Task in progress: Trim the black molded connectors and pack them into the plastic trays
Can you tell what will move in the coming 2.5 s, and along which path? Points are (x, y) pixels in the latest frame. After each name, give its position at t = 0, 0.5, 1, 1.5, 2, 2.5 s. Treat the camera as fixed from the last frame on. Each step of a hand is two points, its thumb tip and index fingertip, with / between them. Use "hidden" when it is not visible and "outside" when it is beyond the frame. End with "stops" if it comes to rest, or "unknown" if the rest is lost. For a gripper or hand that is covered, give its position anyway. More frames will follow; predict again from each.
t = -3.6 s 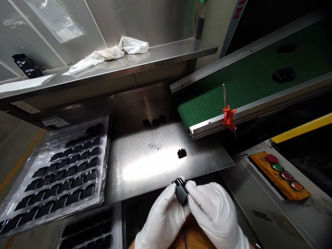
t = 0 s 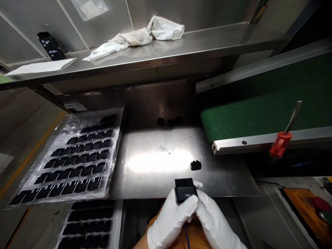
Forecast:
black molded connector: (185, 191) (178, 184) (165, 175) stops
black molded connector: (196, 165) (196, 165) (196, 165) (192, 170) (187, 191) (190, 192)
left hand: (195, 197)/(198, 185) (190, 187)/(183, 180) (171, 177)/(164, 163) (170, 179)/(164, 168) (184, 184)/(189, 182) (186, 186)/(192, 186)
right hand: (189, 194)/(179, 199) (181, 189)/(179, 193) (199, 173)/(201, 162) (192, 175)/(191, 170) (192, 202)/(187, 192) (195, 195)/(190, 190)

